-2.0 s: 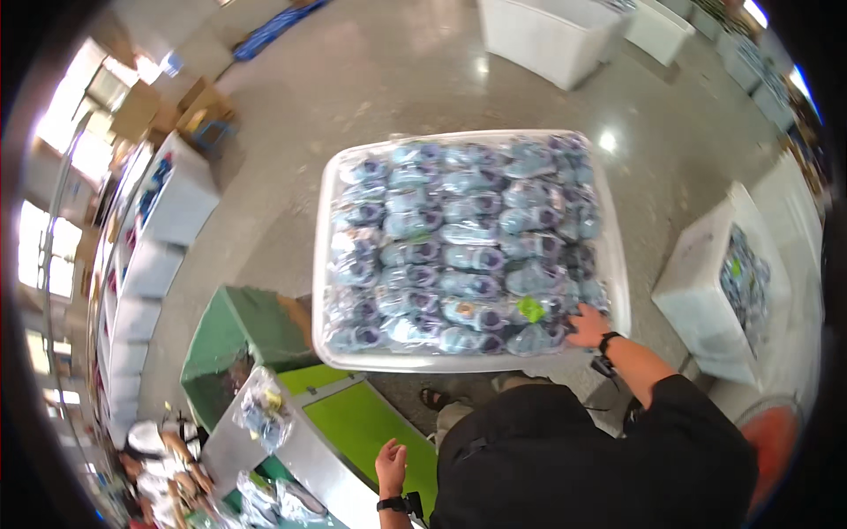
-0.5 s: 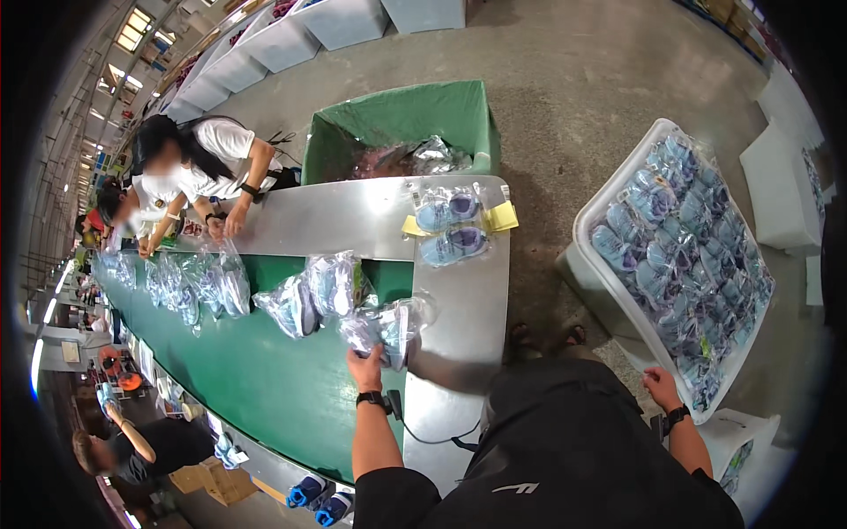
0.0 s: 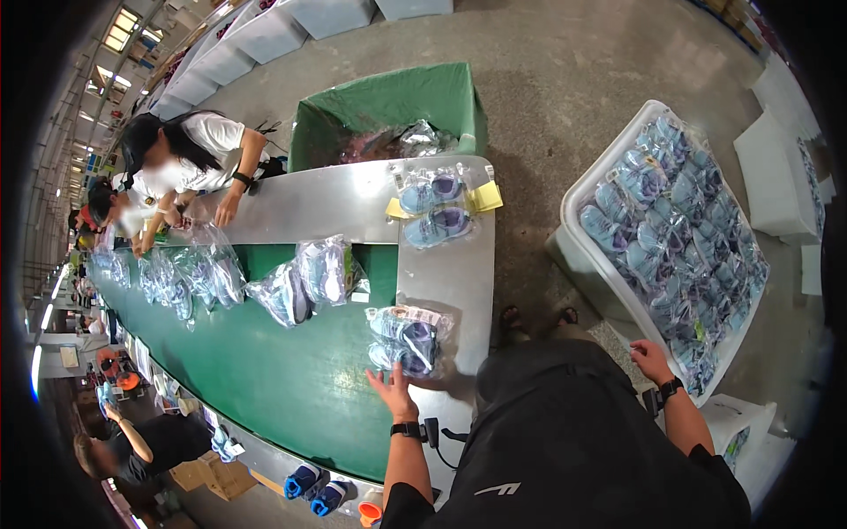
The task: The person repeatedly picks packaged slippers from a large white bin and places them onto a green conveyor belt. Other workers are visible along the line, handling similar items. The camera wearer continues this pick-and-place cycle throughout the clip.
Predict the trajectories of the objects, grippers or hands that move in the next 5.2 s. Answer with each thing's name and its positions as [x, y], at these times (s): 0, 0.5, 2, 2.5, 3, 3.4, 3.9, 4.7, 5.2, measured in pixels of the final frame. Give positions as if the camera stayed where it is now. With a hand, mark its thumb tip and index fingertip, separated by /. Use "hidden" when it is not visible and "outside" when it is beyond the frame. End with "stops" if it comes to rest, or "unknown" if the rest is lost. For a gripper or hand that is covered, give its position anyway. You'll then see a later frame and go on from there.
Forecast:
bagged pair of light blue shoes: [408, 341] [436, 318] [723, 327] [729, 324] [725, 321] [738, 324] [747, 311] hidden hidden
bagged pair of light blue shoes: [281, 294] [281, 294] [281, 294] [281, 294] [281, 294] [281, 294] [281, 294] [327, 299] [344, 302]
left hand: [397, 367]/[367, 370] [414, 348]/[403, 311] [610, 343]/[604, 325] [592, 359]/[580, 343] [569, 380]/[554, 371] [555, 373]/[542, 365] [535, 367]/[523, 359] [352, 319]/[346, 320] [340, 314]/[329, 314]
right hand: [634, 354]/[633, 347] [638, 334]/[638, 325] [704, 349]/[700, 346] [726, 325]/[733, 316] [713, 321]/[719, 313] [719, 325]/[727, 318] [707, 318]/[709, 308] [645, 312]/[645, 300] [604, 272]/[602, 259]

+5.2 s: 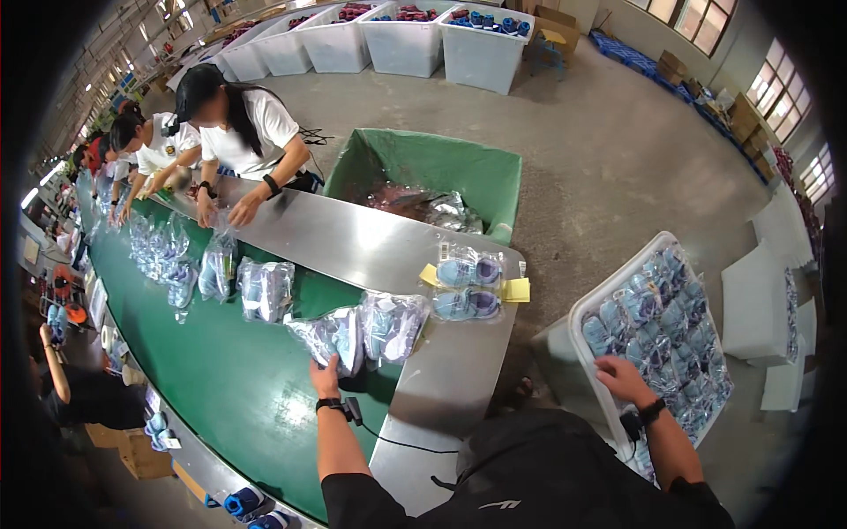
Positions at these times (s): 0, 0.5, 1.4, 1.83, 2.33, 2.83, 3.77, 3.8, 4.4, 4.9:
bagged pair of light blue shoes: [330, 340] [374, 405] [376, 405] [388, 438] [397, 427] [446, 413] [597, 383] [596, 384] [595, 394] [589, 393]
bagged blue shoes with green tag: [393, 327] [393, 327] [388, 345] [437, 390] [435, 385] [520, 368] [718, 398] [720, 398] [723, 388] [713, 386]
left hand: [336, 354]/[321, 349] [373, 441]/[354, 432] [377, 447]/[363, 437] [397, 469]/[373, 453] [389, 452]/[386, 436] [388, 427]/[406, 419] [543, 374]/[546, 363] [545, 374]/[548, 364] [574, 386]/[566, 388] [580, 386]/[571, 392]
right hand: [600, 376]/[599, 365] [464, 321]/[459, 309] [425, 355]/[408, 336] [456, 369]/[445, 341] [451, 376]/[452, 364] [527, 356]/[523, 359] [720, 410]/[713, 413] [721, 411]/[715, 412] [715, 400]/[715, 408] [706, 399]/[704, 413]

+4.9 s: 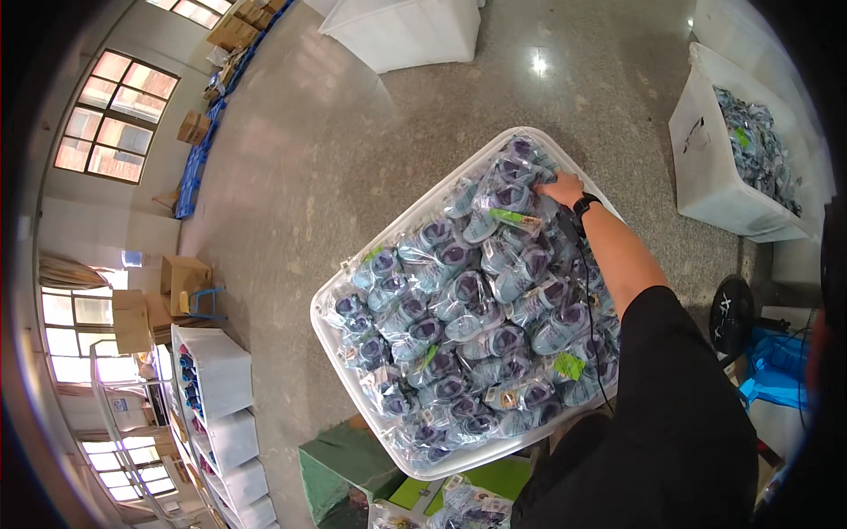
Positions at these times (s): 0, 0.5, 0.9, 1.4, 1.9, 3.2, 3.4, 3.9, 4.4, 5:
bagged pair of light blue shoes: [470, 507] [466, 506] [461, 507] [481, 470] [432, 297] [459, 214] stops
left hand: outside outside outside/[438, 521] [461, 507]/[437, 469] [446, 518]/[439, 507] outside outside outside outside outside
right hand: [536, 191]/[560, 174] [534, 167]/[545, 164] [542, 168]/[561, 157] [464, 447]/[463, 439] [454, 263]/[462, 274] [473, 396]/[475, 395] [473, 419]/[479, 417] [512, 418]/[517, 410] [479, 447]/[480, 432] [443, 505]/[444, 498]

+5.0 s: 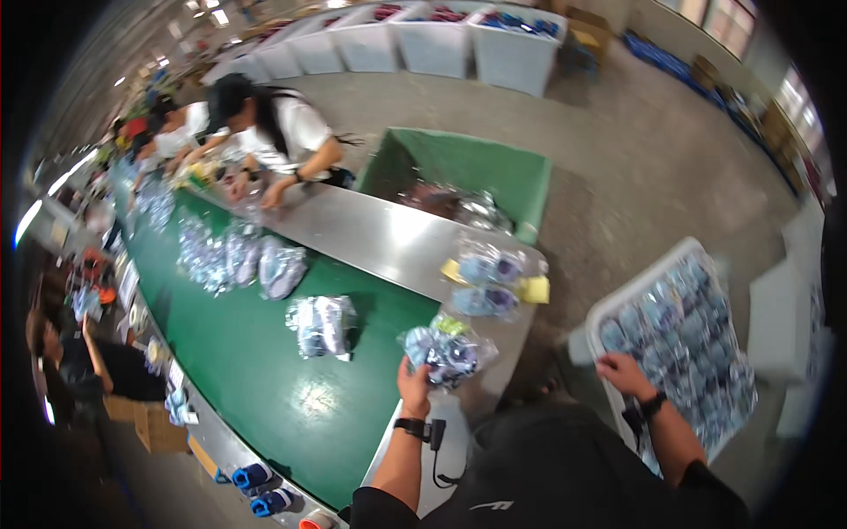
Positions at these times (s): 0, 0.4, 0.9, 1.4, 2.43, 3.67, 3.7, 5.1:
bagged blue shoes with green tag: [447, 352] [526, 370] [600, 369] [712, 332] [730, 336] stops
bagged pair of light blue shoes: [322, 327] [322, 327] [322, 327] [322, 327] [322, 327] [391, 348] [395, 351] [619, 330]
left hand: [429, 369]/[415, 355] [483, 366]/[497, 344] [583, 332]/[584, 316] [528, 370]/[517, 359] [466, 376]/[456, 363] [396, 374]/[373, 372] [400, 379]/[375, 376] [560, 329]/[560, 321]
right hand: [600, 369]/[600, 367] [607, 338]/[598, 337] [628, 336]/[612, 345] [725, 349]/[717, 353] [687, 381]/[683, 383] [658, 366]/[655, 370] [655, 362]/[652, 366] [612, 349]/[606, 336]

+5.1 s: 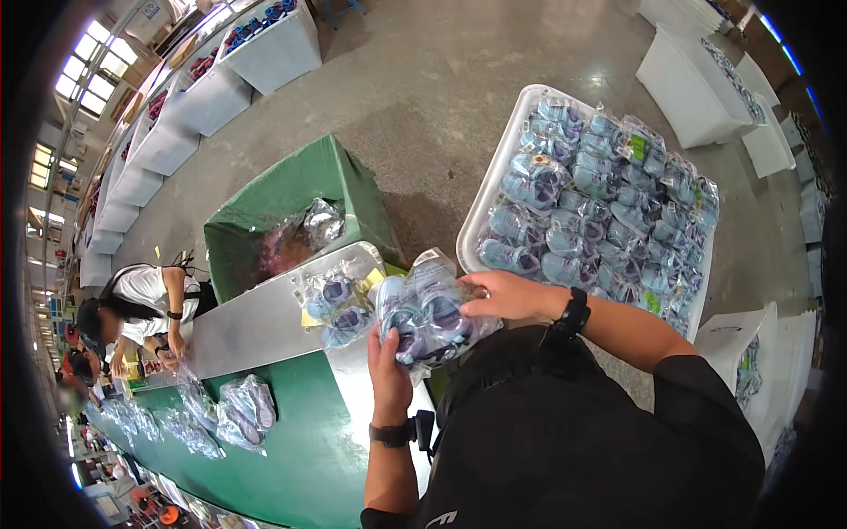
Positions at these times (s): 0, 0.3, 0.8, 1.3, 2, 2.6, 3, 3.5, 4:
bagged pair of light blue shoes: [430, 315] [459, 299] [489, 264] [534, 279] [596, 118] [607, 129] stops
bagged pair of light blue shoes: [253, 401] [253, 401] [253, 401] [253, 401] [253, 401] [253, 401] [253, 401] [253, 401] [291, 400]
left hand: [392, 333]/[395, 319] [410, 316]/[419, 304] [433, 302]/[425, 279] [441, 294]/[456, 293] [403, 351]/[401, 345] [401, 413]/[395, 408] [358, 422]/[357, 418] [317, 420]/[312, 424] [343, 400]/[315, 404]
right hand: [463, 311]/[461, 288] [496, 290]/[480, 285] [526, 275]/[500, 261] [513, 237]/[506, 266] [605, 141]/[605, 139] [588, 140]/[589, 147] [585, 184]/[583, 188] [568, 263]/[566, 262] [557, 292]/[556, 288]

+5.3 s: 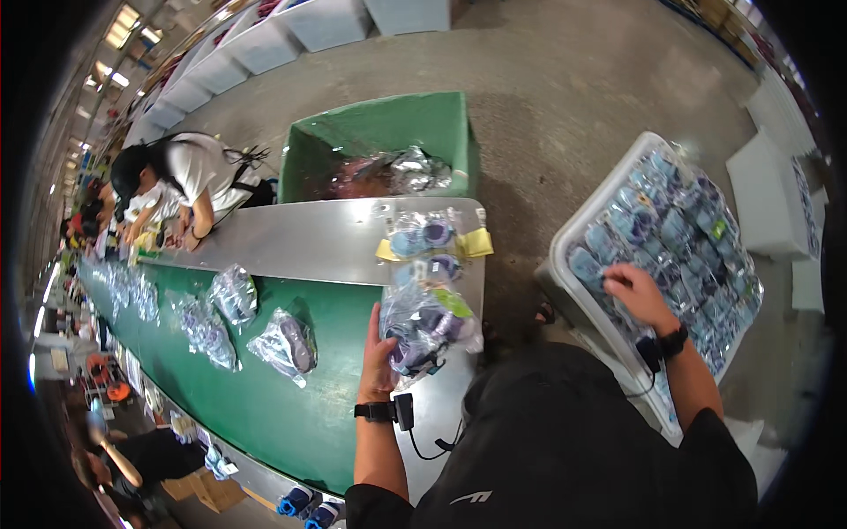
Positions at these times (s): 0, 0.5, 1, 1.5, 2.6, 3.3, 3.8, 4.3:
bagged pair of light blue shoes: [426, 327] [605, 316] [643, 190] [677, 163] stops
left hand: [395, 342]/[384, 305] [549, 326]/[534, 248] [473, 282]/[474, 277] [476, 358]/[462, 359] unknown
right hand: [611, 285]/[607, 277] [566, 273]/[560, 279] [644, 191]/[635, 198] [671, 176]/[663, 179] [727, 294]/[724, 295] [728, 294]/[723, 294] [726, 288]/[721, 290] [681, 286]/[677, 291]

